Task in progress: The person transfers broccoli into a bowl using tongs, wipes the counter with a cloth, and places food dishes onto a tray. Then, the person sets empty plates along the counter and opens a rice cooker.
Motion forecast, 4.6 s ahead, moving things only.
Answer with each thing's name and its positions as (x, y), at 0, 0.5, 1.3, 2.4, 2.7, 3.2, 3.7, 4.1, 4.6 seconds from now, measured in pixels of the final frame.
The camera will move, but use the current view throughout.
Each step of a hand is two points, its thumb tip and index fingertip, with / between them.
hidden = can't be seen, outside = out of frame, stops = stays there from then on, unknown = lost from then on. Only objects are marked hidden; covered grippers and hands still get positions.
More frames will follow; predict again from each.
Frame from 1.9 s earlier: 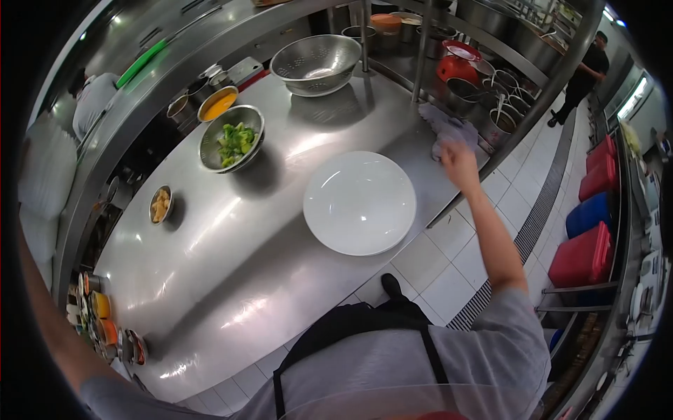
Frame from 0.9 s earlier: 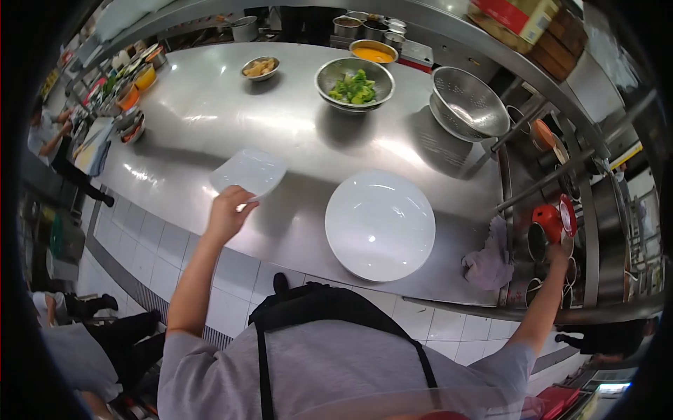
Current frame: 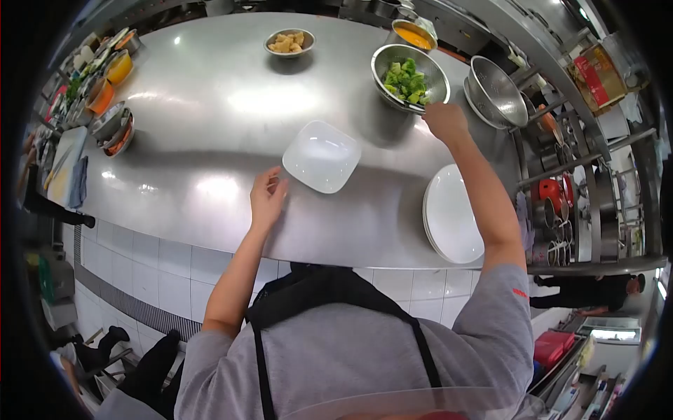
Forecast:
metal tongs: (415, 108) (425, 114) (360, 168) (350, 147) (415, 93) (417, 94) (357, 159) (418, 101) (428, 104)
steel colander for broccoli: (410, 78) (396, 104) stops
right hand: (427, 114)/(433, 115) (441, 124)/(447, 120) (383, 178)/(388, 166) (365, 153)/(370, 144) (426, 108)/(436, 111) (438, 95)/(437, 97) (370, 149)/(386, 154) (431, 106)/(439, 99) (444, 114)/(448, 104)

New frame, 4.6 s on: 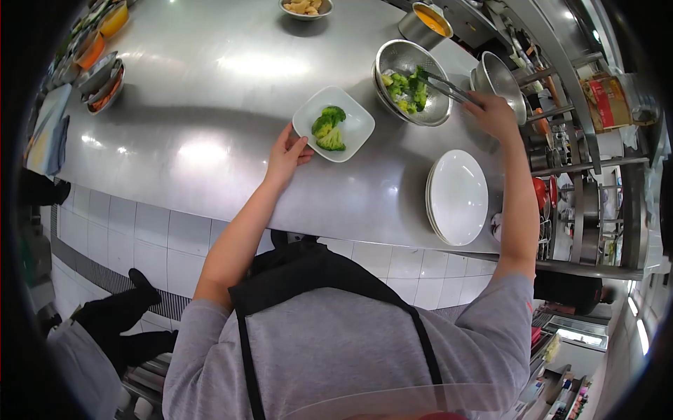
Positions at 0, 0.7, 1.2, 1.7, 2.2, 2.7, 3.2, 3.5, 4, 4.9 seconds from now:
metal tongs: (450, 89) (397, 142) (370, 134) (365, 116) (394, 121) (434, 89) (352, 126) (355, 125) (415, 97) (364, 151)
right hand: (465, 102)/(469, 93) (411, 150)/(414, 141) (388, 143)/(387, 132) (384, 126)/(384, 111) (413, 123)/(414, 115) (445, 92)/(446, 92) (391, 129)/(377, 117) (398, 125)/(386, 109) (431, 107)/(437, 107) (379, 164)/(386, 148)

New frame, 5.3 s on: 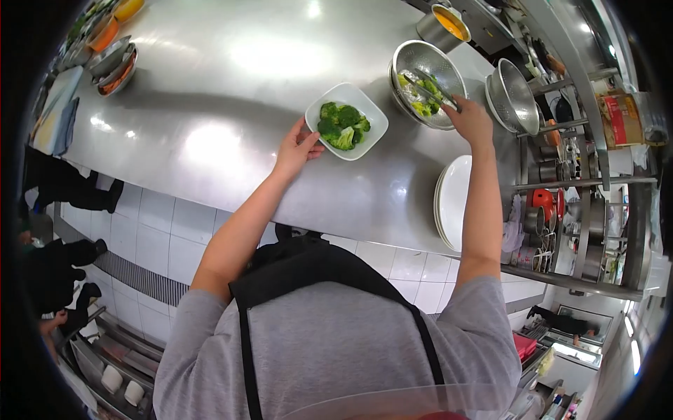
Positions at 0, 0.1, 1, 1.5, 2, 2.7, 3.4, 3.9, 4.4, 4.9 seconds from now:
metal tongs: (433, 93) (424, 92) (410, 133) (405, 124) (373, 158) (371, 131) (374, 142) (451, 101) (425, 122) (418, 143)
right hand: (444, 104)/(453, 96) (438, 99)/(445, 90) (424, 155)/(426, 158) (420, 144)/(426, 133) (389, 159)/(371, 171) (392, 148)/(398, 146) (390, 159)/(394, 141) (464, 110)/(469, 113) (446, 139)/(449, 121) (432, 163)/(437, 150)

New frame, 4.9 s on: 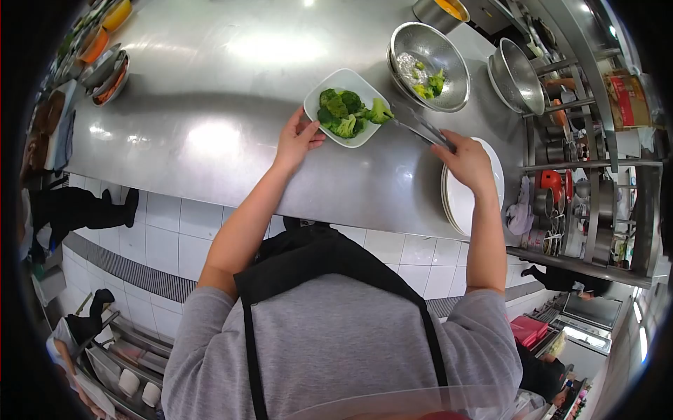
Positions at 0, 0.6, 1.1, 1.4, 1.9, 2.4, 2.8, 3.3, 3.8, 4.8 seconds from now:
metal tongs: (421, 127) (406, 129) (403, 124) (401, 119) (458, 95) (387, 125) (458, 99) (451, 90) (452, 98) (385, 127)
right hand: (436, 147)/(441, 133) (433, 145)/(435, 120) (429, 128)/(426, 131) (434, 124)/(434, 126) (470, 107)/(478, 104) (403, 142)/(410, 125) (469, 120)/(477, 107) (466, 104)/(469, 95) (452, 111)/(456, 95) (413, 132)/(415, 126)

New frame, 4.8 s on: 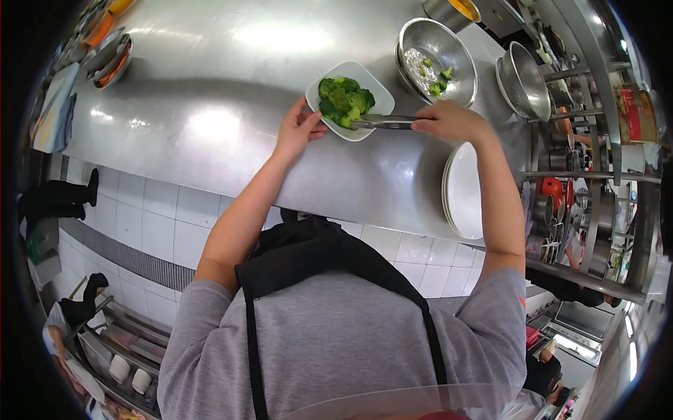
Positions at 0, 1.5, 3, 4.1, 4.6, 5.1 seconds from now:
metal tongs: (389, 122) (373, 109) (403, 138) (371, 84) (384, 82) (475, 58)
right hand: (417, 128)/(420, 123) (403, 123)/(401, 108) (422, 157)/(429, 142) (402, 72)/(400, 66) (416, 71)/(416, 69) (491, 74)/(495, 66)

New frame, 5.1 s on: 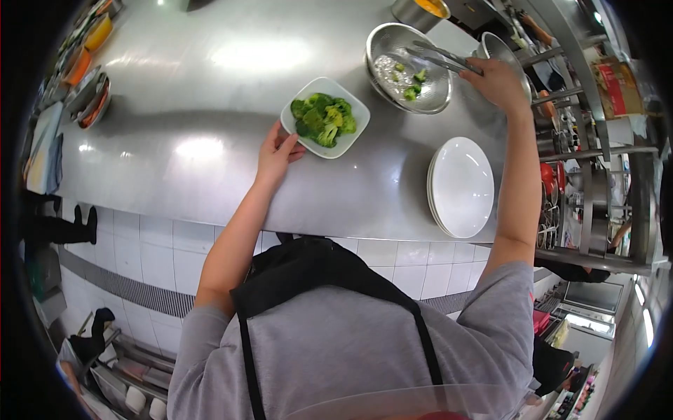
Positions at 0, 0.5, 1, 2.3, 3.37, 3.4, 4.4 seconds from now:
small square white bowl: (325, 118) (327, 118) (325, 119) (322, 117) (322, 120) (322, 121) (284, 41)
metal tongs: (444, 58) (434, 82) (425, 85) (431, 63) (382, 109) (382, 115) (495, 183)
left hand: (295, 133)/(285, 117) (295, 133)/(284, 117) (295, 132)/(285, 117) (295, 132)/(285, 117) (295, 132)/(284, 118) (294, 132)/(283, 117) (260, 62)/(261, 54)
right hand: (462, 72)/(465, 63) (455, 92)/(459, 89) (437, 99)/(443, 86) (445, 81)/(449, 69) (411, 124)/(412, 105) (410, 129)/(409, 111) (494, 208)/(495, 203)

